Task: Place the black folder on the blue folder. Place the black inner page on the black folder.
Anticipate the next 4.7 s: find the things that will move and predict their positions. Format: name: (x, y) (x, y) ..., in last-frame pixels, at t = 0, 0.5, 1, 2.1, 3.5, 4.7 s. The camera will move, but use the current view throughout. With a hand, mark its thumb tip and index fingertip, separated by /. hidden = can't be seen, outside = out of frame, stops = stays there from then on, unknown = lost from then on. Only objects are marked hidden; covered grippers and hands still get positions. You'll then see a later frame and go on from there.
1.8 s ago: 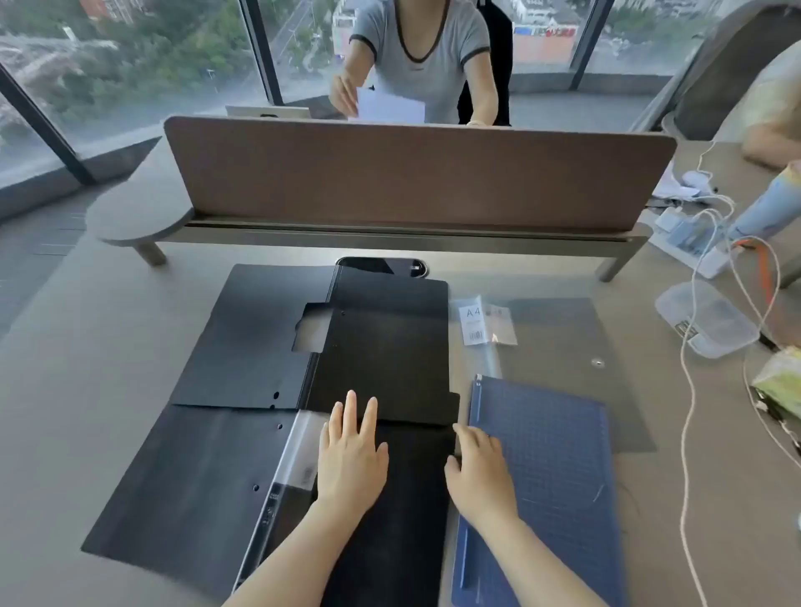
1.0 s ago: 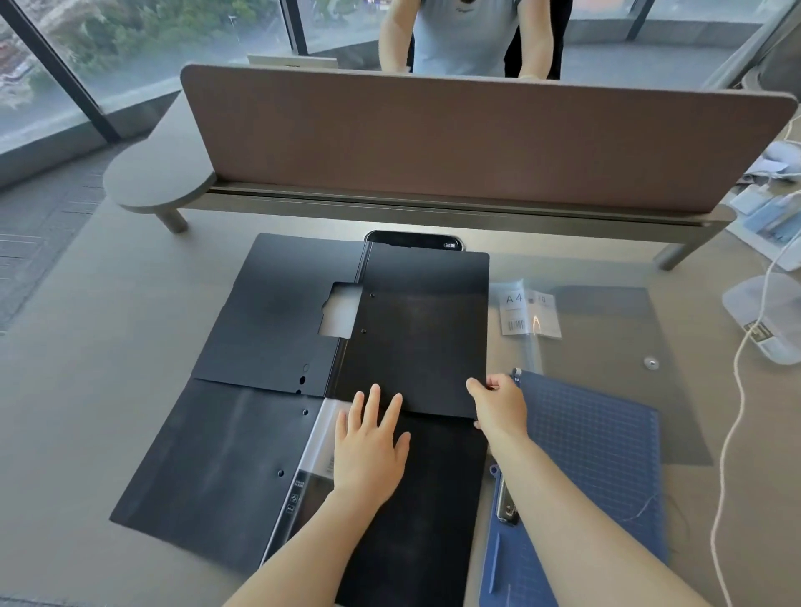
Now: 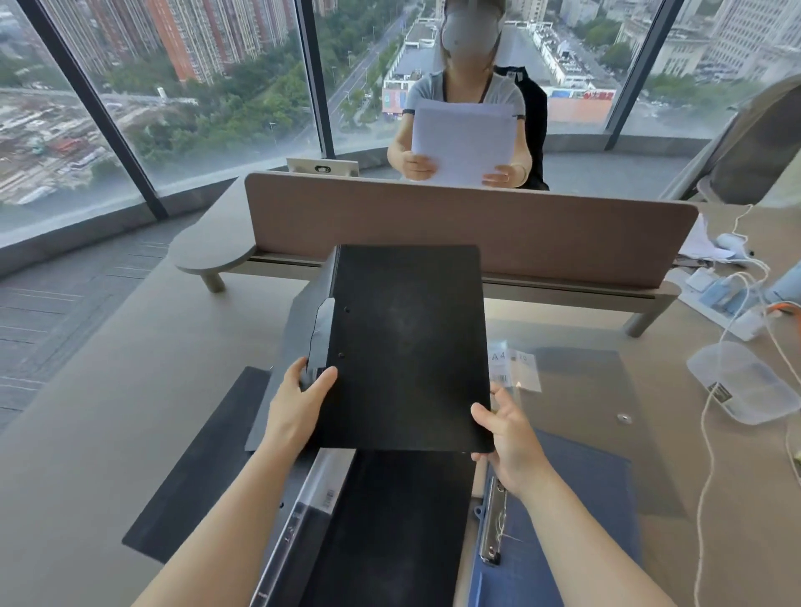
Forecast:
plain black folder: (398, 348) (377, 331) (430, 435) (595, 552) (558, 522) (558, 522)
black folder with labeled spine: (307, 513) (307, 513) (307, 513) (307, 513) (318, 503) (325, 502)
left hand: (332, 366)/(307, 356) (326, 372)/(329, 347) (382, 469)/(387, 440) (506, 548)/(507, 540) (404, 498)/(389, 447) (346, 453)/(302, 420)
right hand: (473, 404)/(465, 384) (460, 388)/(447, 366) (494, 450)/(498, 435) (637, 562)/(634, 579) (454, 457)/(457, 426) (447, 420)/(446, 421)

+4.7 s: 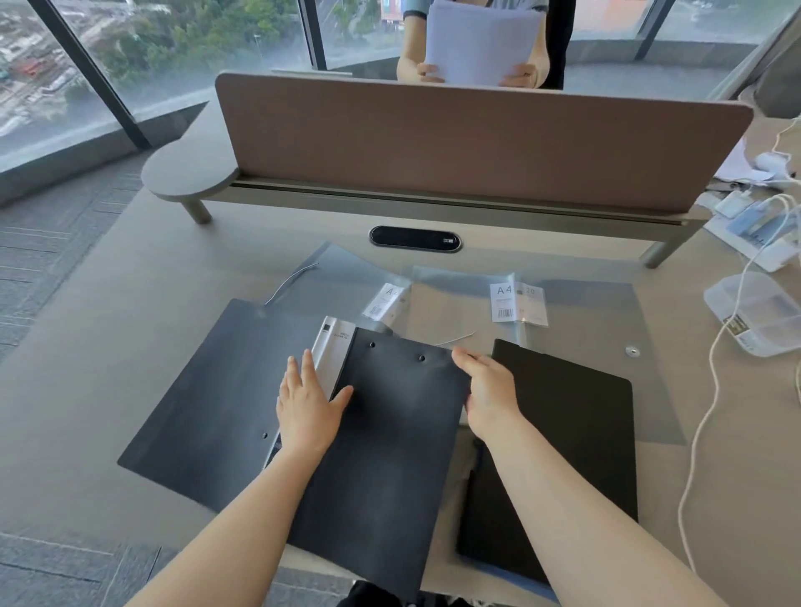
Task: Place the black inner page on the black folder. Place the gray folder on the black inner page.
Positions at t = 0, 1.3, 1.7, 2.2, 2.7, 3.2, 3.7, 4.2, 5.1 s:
black folder with labeled spine: (325, 432) (310, 337) (385, 333) (512, 398) (557, 456) (555, 465) (555, 465) (580, 391) (580, 391)
left hand: (346, 386)/(301, 353) (216, 271)/(218, 264) (301, 259)/(308, 257) (446, 362)/(462, 344) (485, 408)/(492, 390) (499, 414)/(484, 388) (492, 405)/(477, 389) (416, 392)/(401, 374) (362, 364)/(343, 326)
right hand: (450, 353)/(449, 354) (407, 204)/(399, 199) (473, 277)/(476, 263) (596, 366)/(590, 363) (629, 434)/(617, 434) (618, 447)/(618, 445) (617, 435)/(631, 418) (510, 371)/(504, 344) (379, 316)/(383, 296)

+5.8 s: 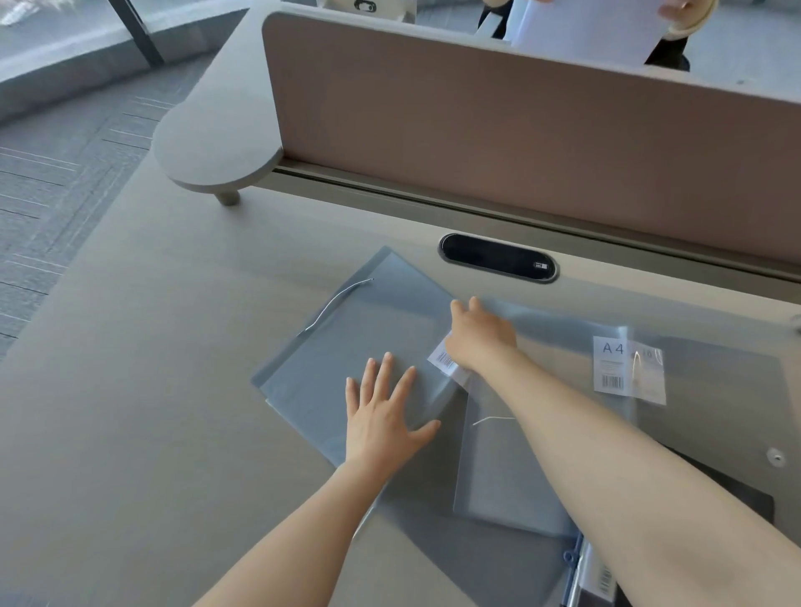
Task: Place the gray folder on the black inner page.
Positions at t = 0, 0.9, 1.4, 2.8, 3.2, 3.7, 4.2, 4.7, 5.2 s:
translucent gray folder: (388, 394) (370, 390) (355, 403) (495, 428) (451, 454) (403, 504) (397, 501) (398, 493) (398, 493)
left hand: (436, 418)/(410, 365) (432, 388)/(392, 320) (420, 385)/(362, 312) (364, 311)/(338, 370) (334, 347)/(346, 352) (344, 436)/(334, 415) (365, 460)/(347, 407) (432, 500)/(429, 437) (434, 500)/(428, 438)
right hand: (462, 331)/(461, 305) (431, 271)/(424, 281) (394, 256)/(395, 239) (637, 323)/(681, 265) (547, 431)/(530, 434) (483, 488)/(511, 513) (473, 492)/(495, 504) (484, 467)/(479, 484) (442, 475)/(442, 469)

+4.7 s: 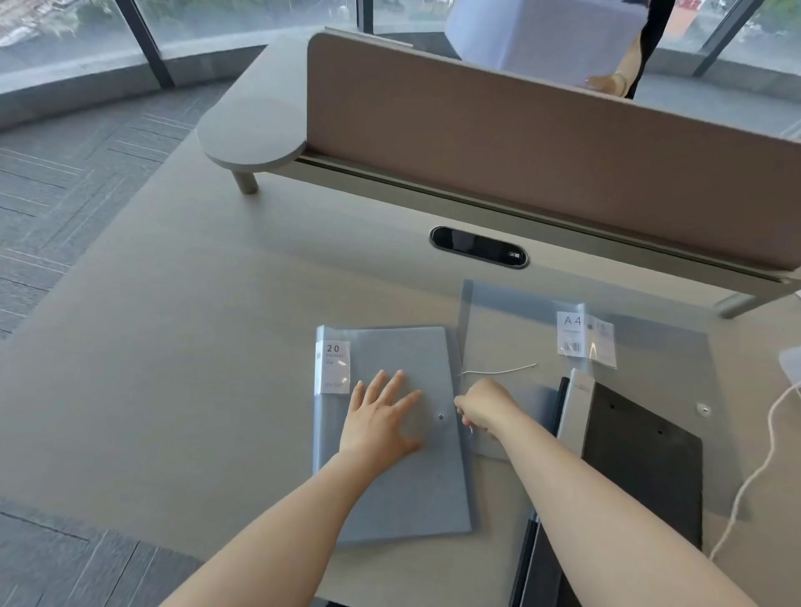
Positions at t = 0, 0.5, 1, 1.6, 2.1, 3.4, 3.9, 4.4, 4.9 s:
black folder with labeled spine: (626, 494) (626, 494) (626, 494) (626, 494) (626, 494) (626, 494) (626, 494) outside (687, 599)
translucent gray folder: (390, 432) (390, 432) (390, 432) (390, 432) (388, 438) (629, 501) (625, 521) (619, 518) (605, 507)
left hand: (421, 437)/(419, 386) (423, 436)/(418, 386) (423, 436)/(418, 385) (403, 428)/(395, 377) (347, 397)/(317, 388) (580, 442)/(572, 417) (574, 454)/(566, 427) (580, 464)/(570, 465) (582, 456)/(570, 461)
right hand: (466, 408)/(462, 421) (430, 416)/(429, 415) (466, 405)/(465, 419) (460, 387)/(462, 394) (468, 420)/(474, 421) (706, 502)/(694, 500) (695, 515)/(694, 523) (686, 519)/(687, 530) (680, 511)/(681, 531)

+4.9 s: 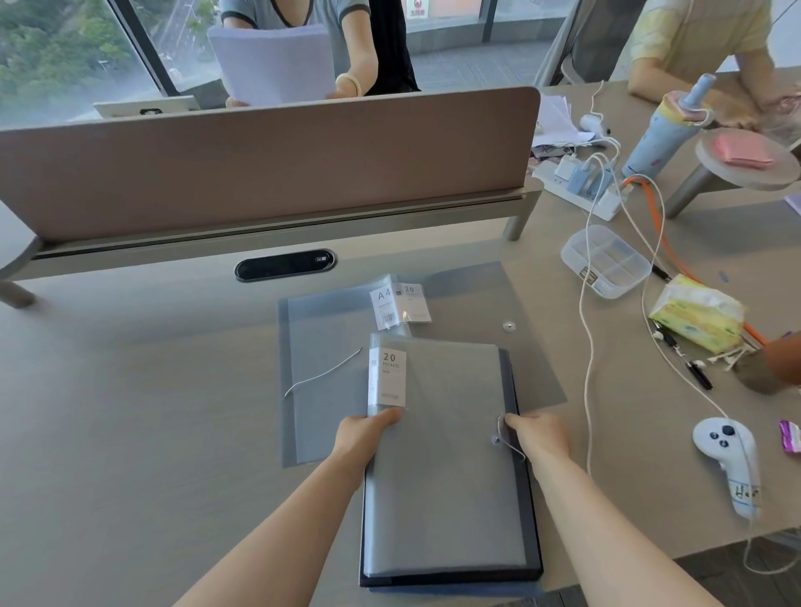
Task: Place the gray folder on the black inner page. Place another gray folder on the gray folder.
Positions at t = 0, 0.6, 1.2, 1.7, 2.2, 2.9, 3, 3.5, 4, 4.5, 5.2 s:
plain black folder: (451, 582) (311, 577) (222, 595) (217, 592) (242, 581) hidden hidden hidden hidden hidden hidden
black folder with labeled spine: (526, 494) (391, 469) (320, 477) (323, 477) (295, 407) stops
blue clipboard folder: (456, 591) (316, 587) (214, 606) (202, 604) (226, 593) stops
translucent gray folder: (442, 451) (298, 449) (219, 470) (218, 468) (210, 461) stops
translucent gray folder: (382, 332) (382, 332) (382, 332) (382, 332) (382, 332) (382, 332) (382, 332) (382, 332) (414, 337) (402, 348) (306, 356)
left hand: (400, 417)/(397, 426) (246, 428)/(246, 434) (160, 453)/(166, 461) (160, 450)/(163, 460) (223, 392)/(203, 375) (402, 355)/(383, 328) (409, 352)/(386, 321) (419, 355)/(392, 319) (423, 342)/(393, 303) (415, 308)/(379, 271) (269, 302)/(272, 305)
right hand: (507, 422)/(511, 439) (372, 399)/(377, 414) (292, 417)/(297, 422) (301, 419)/(303, 418) (356, 357)/(349, 358) (403, 302)/(400, 286) (401, 295)/(399, 276) (397, 285)/(392, 276) (401, 259)/(394, 263) (381, 241)/(367, 242) (359, 255)/(376, 223)

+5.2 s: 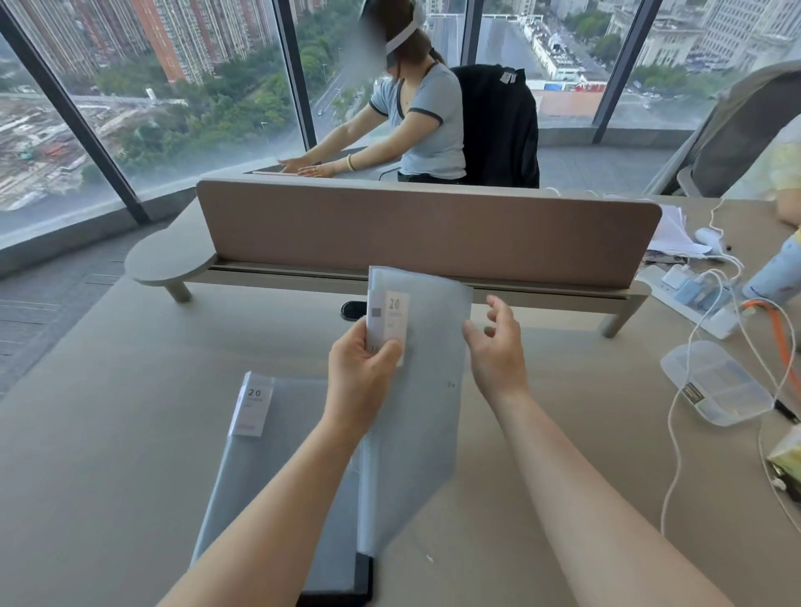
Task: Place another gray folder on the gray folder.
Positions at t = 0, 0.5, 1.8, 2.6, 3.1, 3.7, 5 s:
translucent gray folder: (413, 400) (361, 424) (320, 491) (323, 488) (323, 488) (323, 488) (293, 478)
left hand: (392, 346)/(390, 349) (297, 356)/(310, 343) (342, 480)/(343, 432) (355, 496)/(354, 437) (355, 495)/(353, 440) (354, 501)/(353, 441) (245, 428)/(244, 419)
right hand: (469, 322)/(487, 297) (431, 378)/(426, 385) (381, 475)/(394, 487) (395, 459)/(394, 471) (365, 491)/(368, 506) (379, 455)/(381, 470) (373, 455)/(374, 457)

